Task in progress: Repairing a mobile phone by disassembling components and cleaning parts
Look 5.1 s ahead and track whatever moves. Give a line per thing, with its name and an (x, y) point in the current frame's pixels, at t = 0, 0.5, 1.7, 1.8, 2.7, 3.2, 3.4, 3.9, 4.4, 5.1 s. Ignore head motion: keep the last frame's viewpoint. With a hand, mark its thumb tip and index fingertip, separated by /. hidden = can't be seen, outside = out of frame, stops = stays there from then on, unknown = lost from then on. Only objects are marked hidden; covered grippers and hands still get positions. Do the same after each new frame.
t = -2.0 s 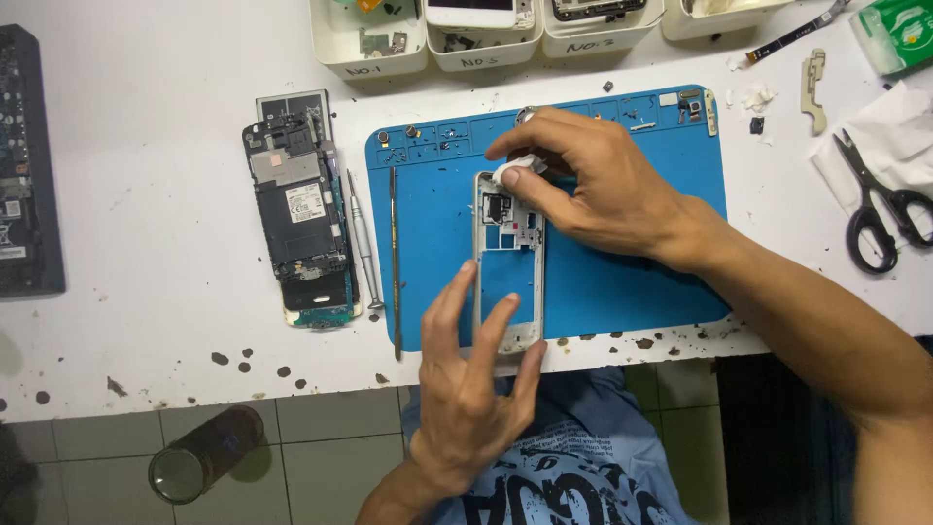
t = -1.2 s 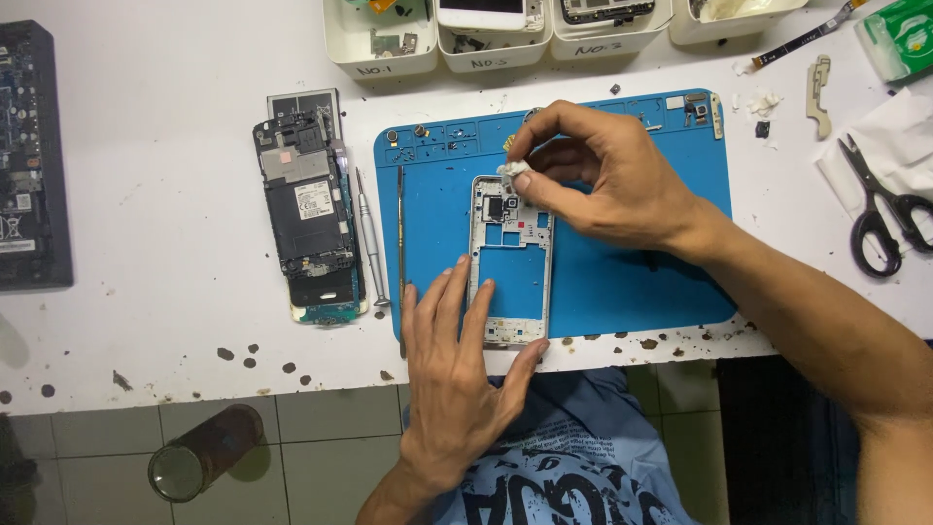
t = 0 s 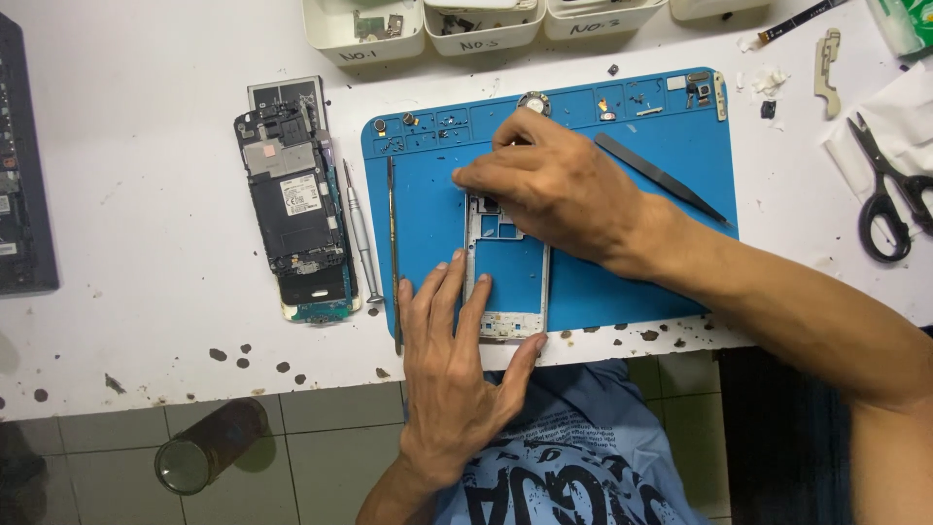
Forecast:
small white tissue wad: (462, 179) (492, 154) (471, 245) (486, 210) outside outside outside outside outside outside
small green flip-cap bottle: hidden hidden hidden hidden outside outside outside outside outside (550, 12)
left hand: (540, 333)/(488, 279) (541, 335)/(487, 280) (541, 335)/(487, 280) (544, 333)/(487, 279) (487, 215)/(487, 170) outside outside outside (661, 69)/outside (584, 61)/outside
right hand: (487, 173)/(462, 174) (493, 167)/(487, 145) (484, 250)/(466, 229) (498, 229)/(479, 195) outside outside outside outside (769, 9)/outside (645, 17)/outside

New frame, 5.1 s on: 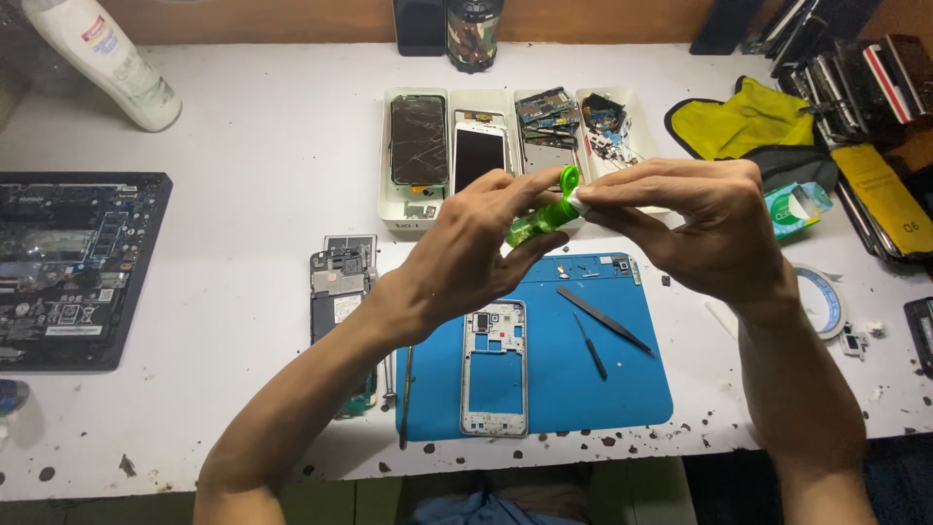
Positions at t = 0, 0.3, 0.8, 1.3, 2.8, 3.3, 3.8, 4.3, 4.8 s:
small white tissue wad: (579, 200) (551, 209) (609, 197) (655, 187) (763, 164) (517, 317) (470, 325) (469, 336) (485, 304)
small green flip-cap bottle: (542, 219) (540, 202) (532, 210) (587, 190) (682, 188) stops
left hand: (557, 241)/(565, 167) (500, 215)/(518, 203) (554, 230)/(561, 160) (593, 205)/(604, 155) (704, 154)/(720, 115) (458, 355)/(463, 283) (472, 384)/(472, 297) stops
right hand: (584, 225)/(586, 198) (555, 230)/(558, 206) (570, 202)/(560, 183) (670, 193)/(653, 176) (777, 173)/(774, 161) (521, 327)/(513, 310) (470, 330)/(474, 319) (466, 338)/(479, 333) (490, 312)/(494, 303)

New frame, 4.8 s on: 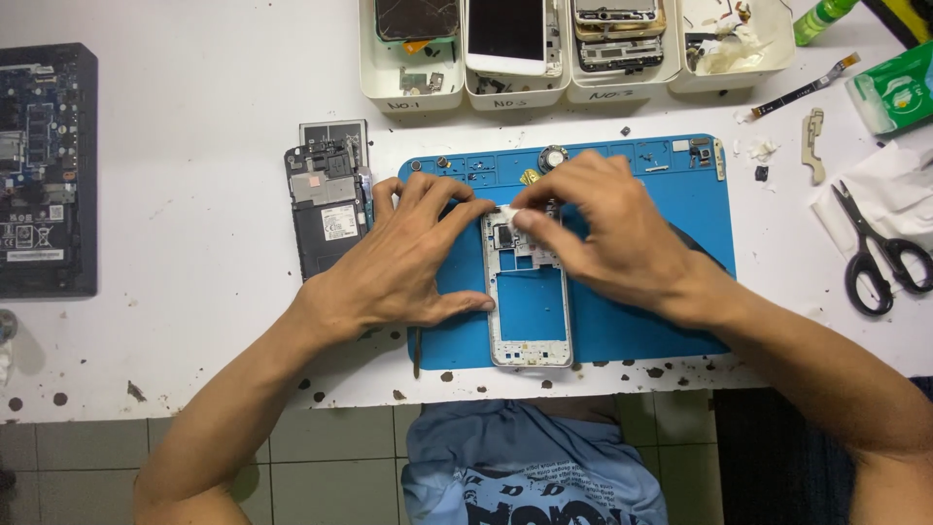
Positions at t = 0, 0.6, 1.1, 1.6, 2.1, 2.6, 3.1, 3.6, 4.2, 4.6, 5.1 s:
silver phone mid-frame: (526, 286) (528, 279) (543, 260) (535, 213) (537, 213) (536, 214) (535, 215) (540, 216) stops
small white tissue wad: (509, 217) (535, 242) (520, 233) (569, 215) (503, 244) (503, 239) (502, 240) (513, 247) (527, 250) (514, 250) (514, 250)
left hand: (494, 313)/(491, 206) (497, 312)/(486, 206) (500, 258)/(502, 192) (476, 231)/(473, 206) (487, 228)/(486, 182) (486, 228)/(488, 186) (486, 227)/(489, 188) (486, 227)/(489, 187) (492, 220)/(500, 178) (494, 217)/(497, 189) (493, 216)/(498, 189)
right hand: (516, 229)/(521, 215) (550, 234)/(530, 220) (524, 235)/(509, 227) (584, 238)/(571, 212) (532, 251)/(509, 246) (527, 253)/(504, 244) (526, 244)/(502, 240) (540, 252)/(518, 246) (543, 256)/(526, 246) (537, 248)/(517, 251) (521, 248)/(502, 247)

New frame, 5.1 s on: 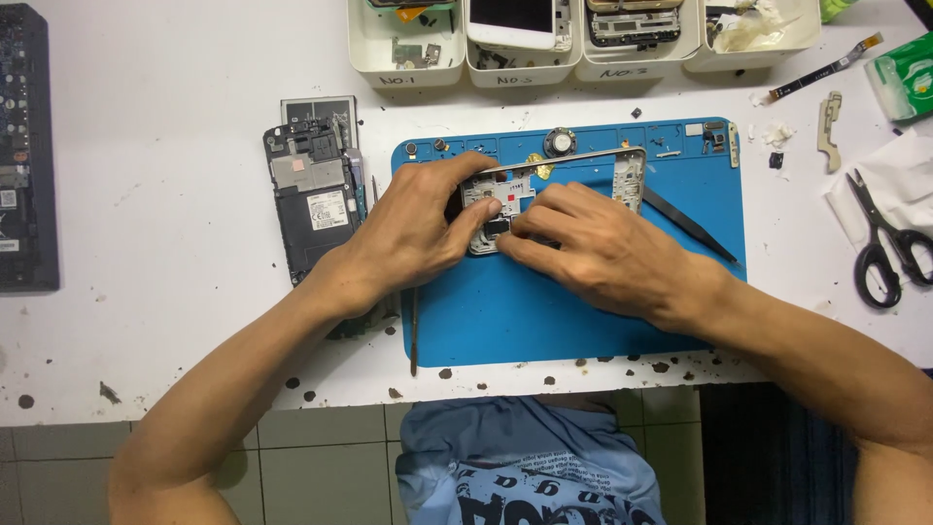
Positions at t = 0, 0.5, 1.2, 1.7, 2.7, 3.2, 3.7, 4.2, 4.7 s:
silver phone mid-frame: (551, 201) (552, 200) (553, 201) (554, 202) (556, 202) (556, 205) (565, 212) stops
left hand: (497, 204)/(502, 173) (497, 203)/(502, 173) (499, 204)/(501, 172) (483, 236)/(500, 222) (461, 212)/(448, 214) (481, 258)/(494, 174) (483, 264)/(501, 176) stops
right hand: (527, 239)/(506, 237) (547, 240)/(525, 236) (548, 239)/(522, 233) (545, 244)/(528, 231) (544, 228)/(535, 226) (536, 245)/(519, 250) (540, 247)/(517, 243) (551, 251)/(525, 244) (515, 249)/(497, 246)

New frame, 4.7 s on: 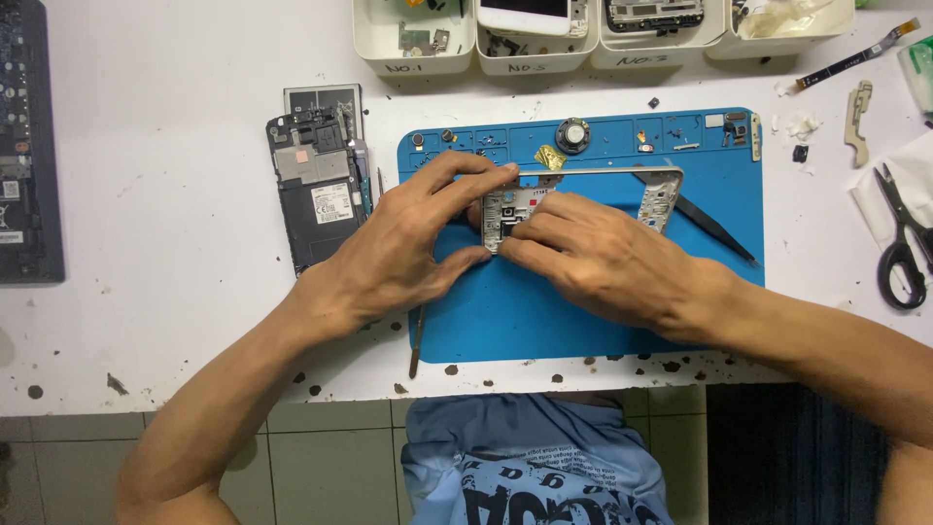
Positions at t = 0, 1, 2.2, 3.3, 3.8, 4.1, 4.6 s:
right hand: (523, 245)/(504, 242) (531, 252)/(512, 247) (570, 252)/(546, 240) (544, 245)/(527, 237) (509, 234)/(491, 231) stops

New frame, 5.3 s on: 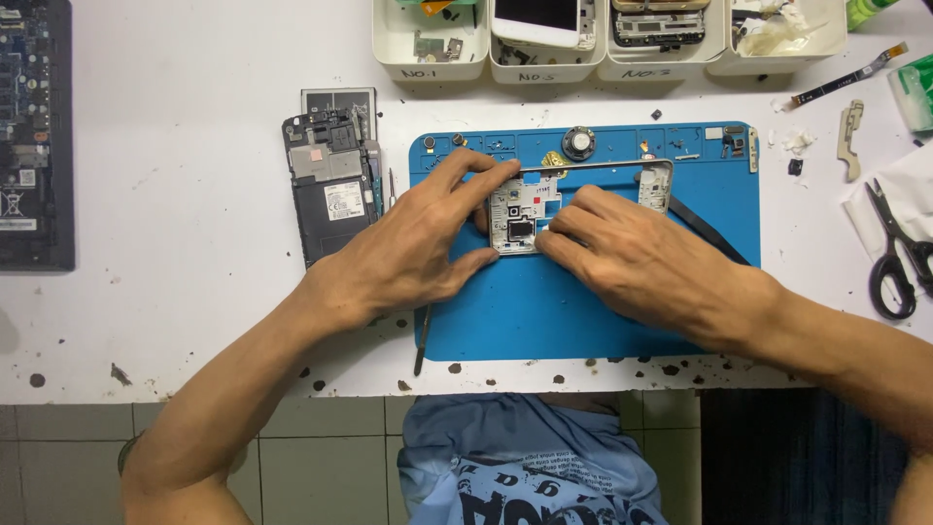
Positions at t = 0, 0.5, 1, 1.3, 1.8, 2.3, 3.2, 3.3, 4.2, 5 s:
silver phone mid-frame: (577, 209) (578, 208) (575, 211) (579, 215) (580, 216) (581, 217) (580, 218) (580, 218) (584, 226) (581, 226)
small white tissue wad: (541, 238) (545, 237) (618, 210) (614, 213) (661, 189) (651, 208) (656, 207) (652, 203) (568, 254) (546, 254)
right hand: (563, 242)/(555, 241) (569, 243)/(561, 239) (631, 202)/(607, 188) (641, 218)/(598, 194) (658, 197)/(642, 213) (638, 221)/(625, 197) (648, 228)/(642, 204) (643, 215)/(635, 205) (577, 271)/(558, 239) (564, 254)/(553, 253)

